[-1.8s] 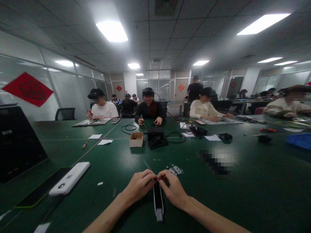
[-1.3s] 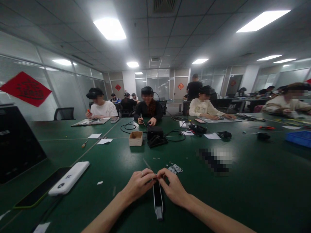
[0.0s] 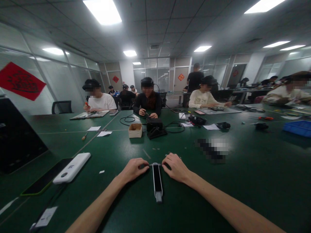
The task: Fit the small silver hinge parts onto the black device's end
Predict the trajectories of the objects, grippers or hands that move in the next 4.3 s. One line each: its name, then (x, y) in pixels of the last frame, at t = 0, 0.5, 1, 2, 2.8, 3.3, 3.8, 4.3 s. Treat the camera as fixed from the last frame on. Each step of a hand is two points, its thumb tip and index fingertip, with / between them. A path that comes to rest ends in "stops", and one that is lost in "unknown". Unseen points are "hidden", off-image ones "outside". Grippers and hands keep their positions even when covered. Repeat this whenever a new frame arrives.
left hand: (148, 167)/(149, 166) (150, 167)/(152, 166) (150, 168)/(151, 166) (150, 168)/(151, 166) (150, 168)/(151, 166) (150, 168)/(151, 166) (151, 166)/(150, 161) (155, 168)/(157, 167)
right hand: (163, 165)/(162, 166) (163, 164)/(161, 165) (181, 153)/(178, 153) (182, 156)/(180, 157) (180, 156)/(181, 158) (180, 157)/(182, 159) (172, 156)/(169, 154) (160, 168)/(157, 167)

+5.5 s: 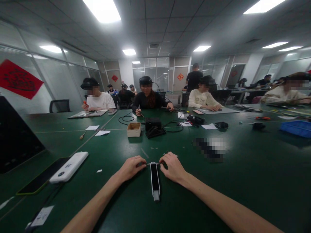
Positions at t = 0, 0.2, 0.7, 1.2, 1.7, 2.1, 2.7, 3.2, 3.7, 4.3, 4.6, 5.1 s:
silver hinge plate: (173, 156) (173, 156) (173, 156) (173, 156) (173, 156) (173, 156) (170, 163) stops
left hand: (145, 166)/(146, 165) (146, 166)/(148, 165) (146, 166)/(147, 165) (148, 165)/(149, 166) (147, 167)/(148, 165) (147, 167)/(149, 165) (148, 167)/(149, 165) (148, 167)/(149, 165) (148, 167)/(148, 165) (150, 168)/(153, 166) (151, 169)/(154, 169) (142, 162)/(142, 163)
right hand: (161, 164)/(160, 164) (160, 165)/(159, 165) (160, 165)/(160, 165) (161, 163)/(160, 163) (174, 153)/(174, 153) (171, 154)/(171, 155) (170, 160)/(168, 160) (177, 154)/(176, 154) (179, 156)/(175, 152) (158, 170)/(153, 171) (158, 170)/(153, 172) (163, 161)/(160, 161)

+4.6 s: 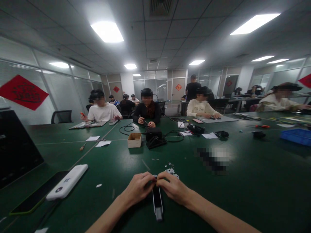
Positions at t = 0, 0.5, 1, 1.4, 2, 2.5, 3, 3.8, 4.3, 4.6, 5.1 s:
left hand: (154, 182)/(157, 183) (144, 176)/(144, 176) (148, 179)/(149, 179) (150, 178)/(150, 178) (150, 179)/(151, 177) (150, 181)/(151, 178) stops
right hand: (161, 184)/(156, 187) (166, 174)/(162, 174) (165, 176)/(163, 177) (164, 177)/(163, 177) (163, 178)/(162, 177) (176, 162)/(172, 161) (173, 164)/(172, 164) (174, 163)/(172, 164) (174, 166)/(175, 167) (173, 164)/(172, 166) (163, 175)/(160, 176)

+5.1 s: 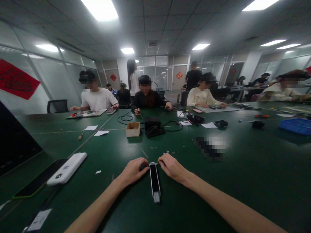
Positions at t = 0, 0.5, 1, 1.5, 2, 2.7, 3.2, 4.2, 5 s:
left hand: (148, 168)/(149, 166) (151, 170)/(152, 171) (154, 171)/(152, 169) (150, 168)/(151, 167) (146, 163)/(147, 162) (145, 164)/(145, 163) (145, 167)/(146, 166) (148, 166)/(149, 164) (148, 166)/(148, 165)
right hand: (160, 163)/(158, 163) (157, 172)/(154, 173) (157, 169)/(154, 170) (166, 154)/(163, 153) (171, 153)/(168, 151) (172, 152)/(170, 152) (163, 164)/(162, 164) (167, 159)/(168, 159) (168, 163)/(165, 163)

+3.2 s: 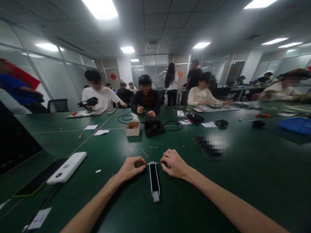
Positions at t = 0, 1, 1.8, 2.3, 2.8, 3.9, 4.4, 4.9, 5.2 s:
silver hinge plate: (168, 158) (168, 158) (164, 161) (154, 166) (152, 168) (139, 162) (140, 164) stops
silver hinge plate: (172, 164) (172, 164) (169, 166) (160, 173) (159, 175) (164, 162) stops
left hand: (145, 166)/(146, 165) (149, 165)/(149, 163) (148, 166)/(148, 164) (146, 160)/(146, 160) (152, 167)/(152, 165) (140, 162)/(141, 161) (144, 167)/(145, 163) (146, 170)/(148, 166) (146, 169)/(148, 165)
right hand: (163, 164)/(162, 163) (167, 158)/(168, 159) (168, 162)/(165, 162) (159, 167)/(157, 169) (157, 172)/(153, 172) (165, 159)/(163, 159) (161, 163)/(160, 164) stops

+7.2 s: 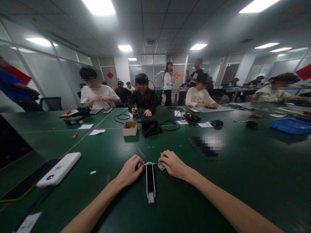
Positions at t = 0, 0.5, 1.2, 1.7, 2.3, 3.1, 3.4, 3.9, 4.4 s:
right hand: (163, 163)/(159, 164) (159, 163)/(155, 164) (158, 163)/(155, 162) (159, 166)/(156, 164) stops

